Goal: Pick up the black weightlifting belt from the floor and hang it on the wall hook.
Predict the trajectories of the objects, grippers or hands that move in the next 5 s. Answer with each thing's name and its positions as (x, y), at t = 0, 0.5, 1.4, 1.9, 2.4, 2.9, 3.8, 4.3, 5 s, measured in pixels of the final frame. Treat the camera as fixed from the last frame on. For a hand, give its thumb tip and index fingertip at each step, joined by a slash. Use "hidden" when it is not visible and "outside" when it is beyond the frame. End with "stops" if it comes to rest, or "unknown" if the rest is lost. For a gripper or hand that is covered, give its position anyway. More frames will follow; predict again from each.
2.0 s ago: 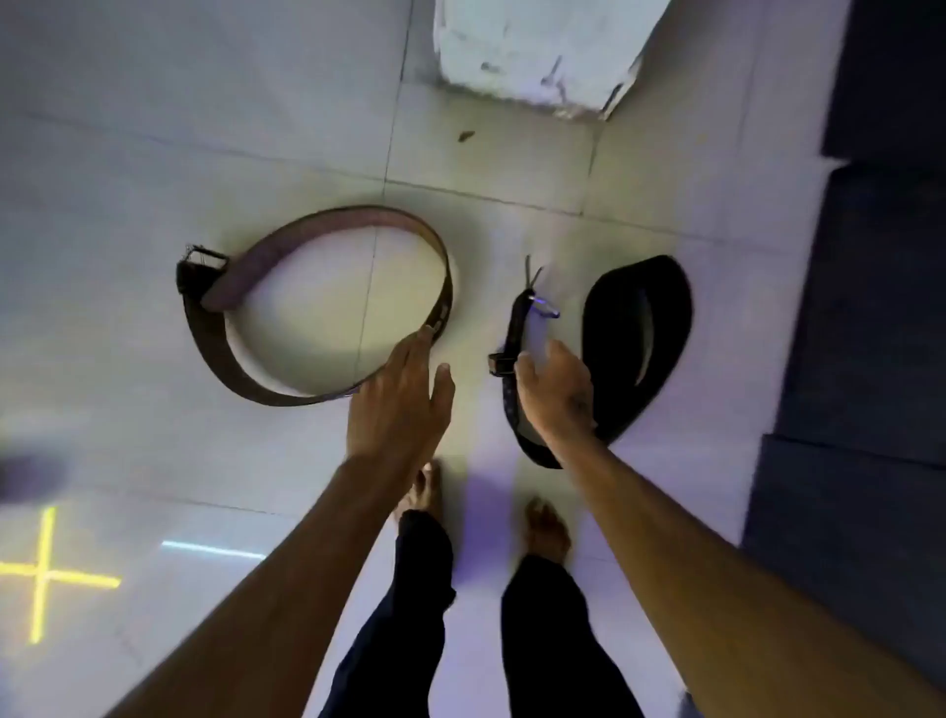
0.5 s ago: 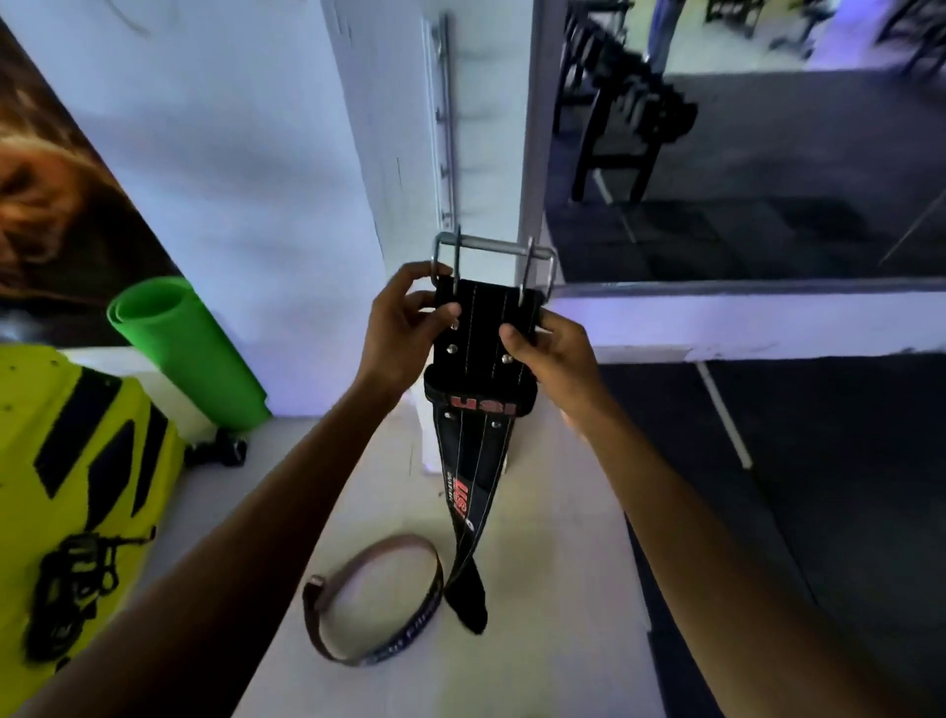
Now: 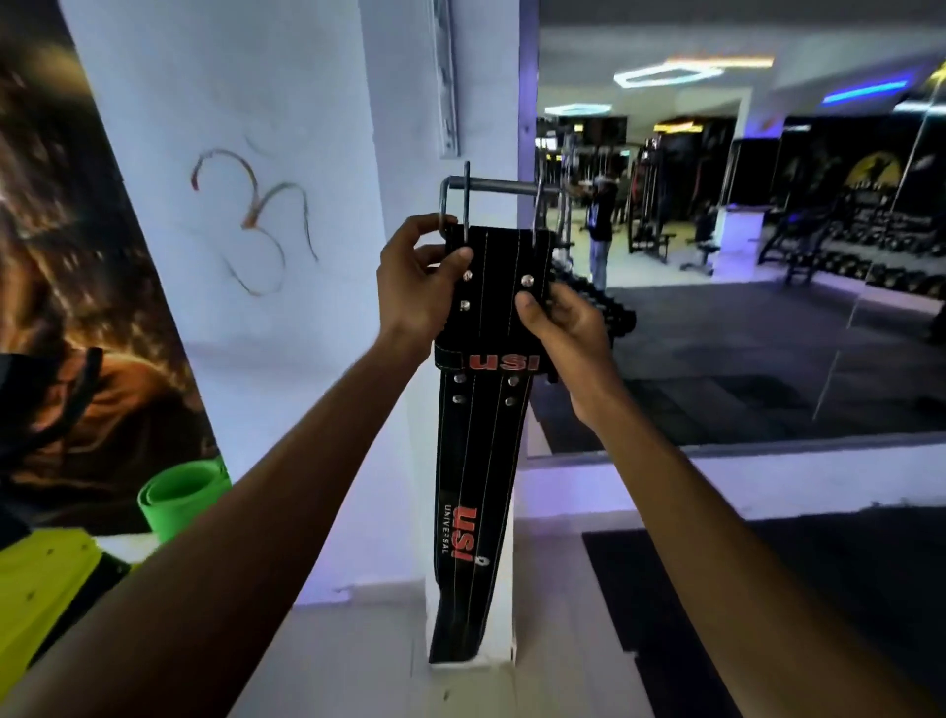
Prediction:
black USI weightlifting belt: (479, 452) (504, 374) (492, 350) (490, 360) (489, 391) (488, 389) (511, 406) (516, 411) (524, 427)
left hand: (463, 256)/(455, 229) (440, 60)/(425, 36) outside (417, 9)/outside (444, 68)/(419, 49) (417, 71)/(425, 89) (498, 477)/(503, 464) (500, 478)/(508, 461) (466, 154)/(468, 113)
right hand: (518, 300)/(518, 293) (524, 253)/(526, 230) (507, 312)/(512, 304) (529, 308)/(522, 331) (532, 62)/(530, 55) (510, 93)/(511, 81) (559, 93)/(567, 73) (545, 100)/(555, 80) (549, 140)/(583, 117)

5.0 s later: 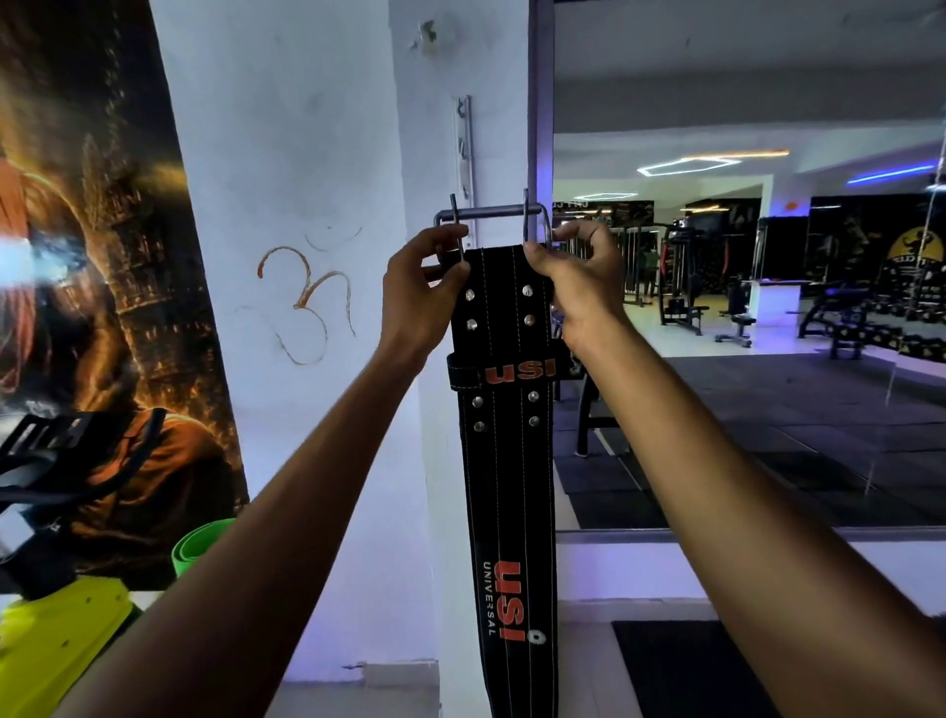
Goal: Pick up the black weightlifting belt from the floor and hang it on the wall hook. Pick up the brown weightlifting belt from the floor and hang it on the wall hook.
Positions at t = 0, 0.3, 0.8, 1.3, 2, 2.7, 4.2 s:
black USI weightlifting belt: (508, 489) (506, 497) (521, 467) (540, 351) (433, 301) (450, 286) (409, 323)
left hand: (459, 267)/(461, 238) (460, 273)/(456, 237) (463, 283)/(466, 256) (469, 268)/(467, 235) (446, 265)/(440, 237) (451, 254)/(446, 233) (306, 689)/(309, 681)
right hand: (525, 255)/(552, 238) (530, 259)/(535, 226) (529, 267)/(529, 254) (520, 252)/(525, 234) (483, 254)/(489, 236) (481, 246)/(485, 234) (374, 665)/(373, 655)

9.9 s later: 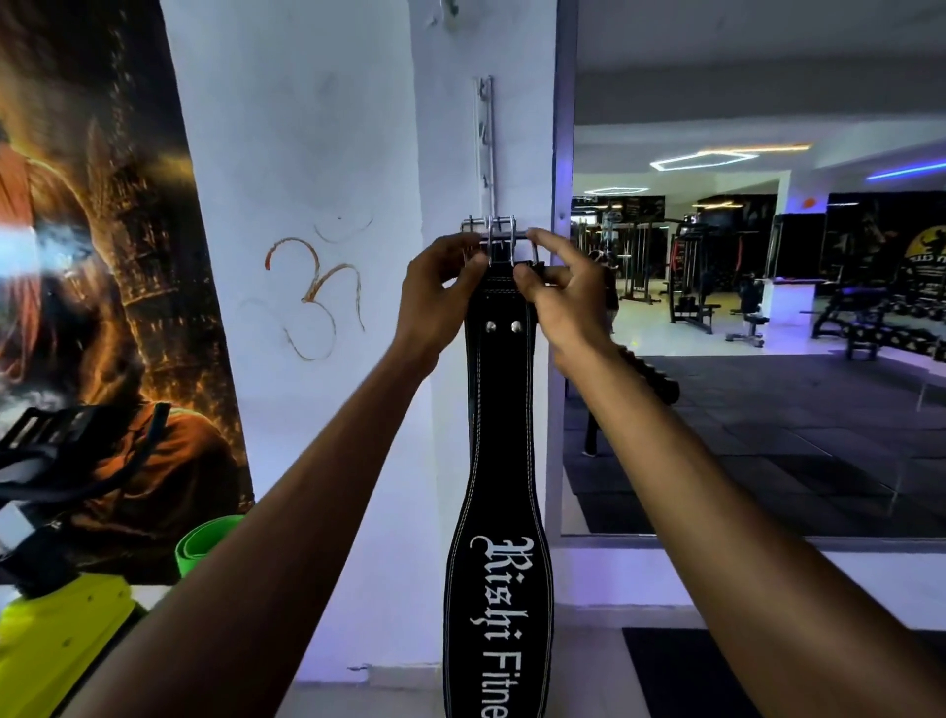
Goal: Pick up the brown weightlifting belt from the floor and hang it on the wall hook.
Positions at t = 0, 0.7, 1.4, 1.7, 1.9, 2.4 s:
brown and black Rishi Fitness weightlifting belt: (500, 548) (492, 398) (485, 321) (488, 313) (490, 311) (486, 318)
left hand: (478, 258)/(484, 241) (472, 214)/(472, 203) (471, 148)/(461, 134) (475, 143)/(463, 132) (479, 143)/(465, 133) (475, 151)/(467, 143)
right hand: (516, 269)/(524, 234) (494, 218)/(494, 209) (486, 146)/(490, 145) (486, 138)/(491, 137) (488, 139)/(492, 141) (490, 145)/(511, 141)

